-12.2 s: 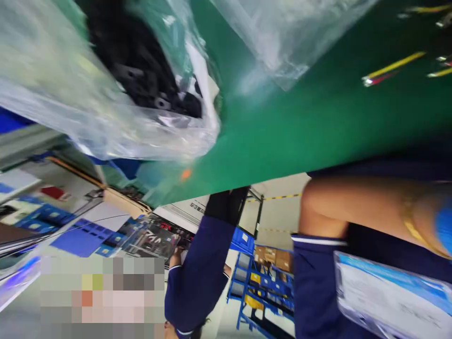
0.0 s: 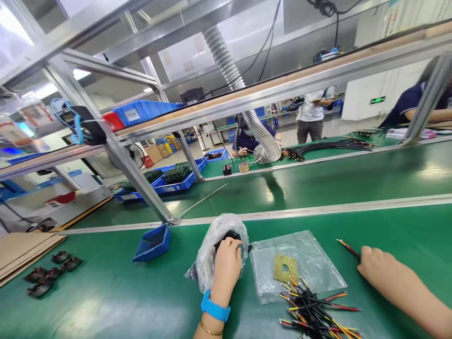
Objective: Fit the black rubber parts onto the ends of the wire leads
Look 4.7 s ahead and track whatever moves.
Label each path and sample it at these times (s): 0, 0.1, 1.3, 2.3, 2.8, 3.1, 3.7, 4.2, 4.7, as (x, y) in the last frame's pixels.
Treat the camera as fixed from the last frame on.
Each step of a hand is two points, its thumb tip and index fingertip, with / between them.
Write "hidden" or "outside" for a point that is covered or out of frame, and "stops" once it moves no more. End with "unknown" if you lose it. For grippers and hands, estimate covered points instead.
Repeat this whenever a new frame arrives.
black wire lead with red and yellow ends: (357, 254) (356, 253) (317, 268) (306, 284) (307, 299) (307, 291) (303, 293) hidden hidden
black wire lead with red and yellow ends: hidden (354, 252) (338, 256) (338, 256) (338, 256) (338, 256) (338, 256) (335, 257) (325, 254)
black wire lead with red and yellow ends: hidden (356, 251) (349, 259) stops
small black rubber part: hidden hidden (263, 255) (287, 278) (295, 294) (295, 283) (293, 287) hidden hidden
left hand: (236, 248)/(243, 246) (239, 246)/(246, 245) (269, 259)/(268, 249) (296, 290)/(293, 278) (310, 308)/(299, 294) (301, 292)/(296, 279) (302, 297)/(298, 288) (228, 249)/(232, 247) (237, 246)/(240, 242)

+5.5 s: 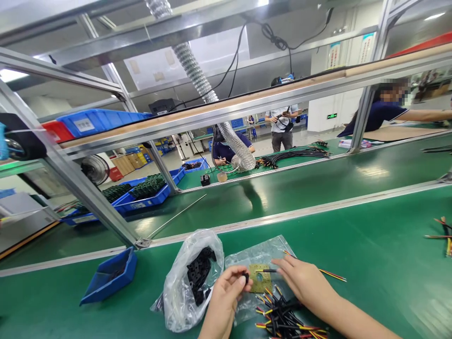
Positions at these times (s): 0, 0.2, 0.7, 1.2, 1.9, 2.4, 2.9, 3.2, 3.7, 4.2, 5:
black wire lead with red and yellow ends: (281, 271) (278, 280) (279, 294) (280, 305) (280, 303) (280, 305) (279, 304) (284, 295) (292, 283) hidden hidden
black wire lead with red and yellow ends: (316, 267) (316, 267) (316, 267) (316, 267) (316, 267) (316, 267) (316, 267) (316, 267) (309, 258) (291, 276) (283, 276)
small black rubber part: (245, 277) (248, 280) (257, 287) (269, 302) (272, 299) (273, 300) (270, 299) (273, 289) (277, 275) hidden hidden
small black rubber part: hidden hidden hidden hidden hidden hidden hidden hidden (209, 255) (219, 258) (228, 268)
left hand: (246, 275)/(245, 269) (250, 278)/(249, 270) (259, 291)/(256, 283) (269, 306)/(267, 300) (275, 306)/(274, 298) (275, 306)/(276, 298) (254, 293)/(256, 278) (211, 262)/(220, 256) (213, 259)/(215, 264) (217, 259)/(217, 257) (226, 265)/(224, 260)
right hand: (282, 270)/(271, 265) (282, 280)/(270, 273) (278, 295)/(269, 289) (281, 299)/(282, 317) (270, 297)/(281, 320) (272, 295)/(281, 320) (271, 303)/(283, 328) (283, 284)/(281, 284) (299, 252)/(295, 254) (285, 276)/(278, 277) (280, 270)/(276, 274)

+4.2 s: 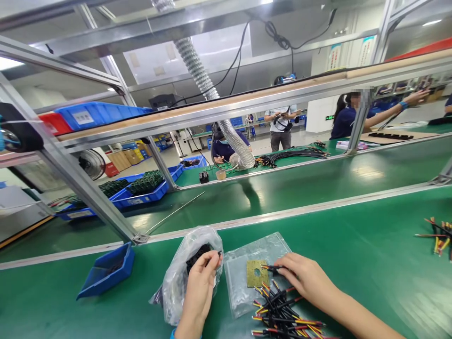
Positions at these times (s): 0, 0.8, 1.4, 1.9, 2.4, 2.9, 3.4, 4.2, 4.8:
black wire lead with red and yellow ends: (288, 270) (282, 271) (281, 275) (278, 283) (278, 292) (271, 297) (273, 298) (289, 275) hidden
small black rubber part: (218, 254) (227, 264) (241, 273) (250, 284) (261, 289) (262, 294) (265, 295) (277, 272) hidden
left hand: (216, 254)/(216, 253) (225, 261)/(223, 255) (243, 273)/(241, 262) (251, 291)/(249, 279) (258, 291)/(257, 284) (271, 302)/(265, 292) (268, 298)/(268, 293) (243, 267)/(247, 268) (242, 264)/(247, 267)
right hand: (282, 271)/(275, 272) (277, 265)/(273, 270) (278, 271)/(267, 271) (280, 283)/(269, 278) (273, 291)/(268, 290) (270, 290)/(271, 305) (267, 293)/(276, 313) (282, 271)/(284, 280) (304, 314)/(282, 288)

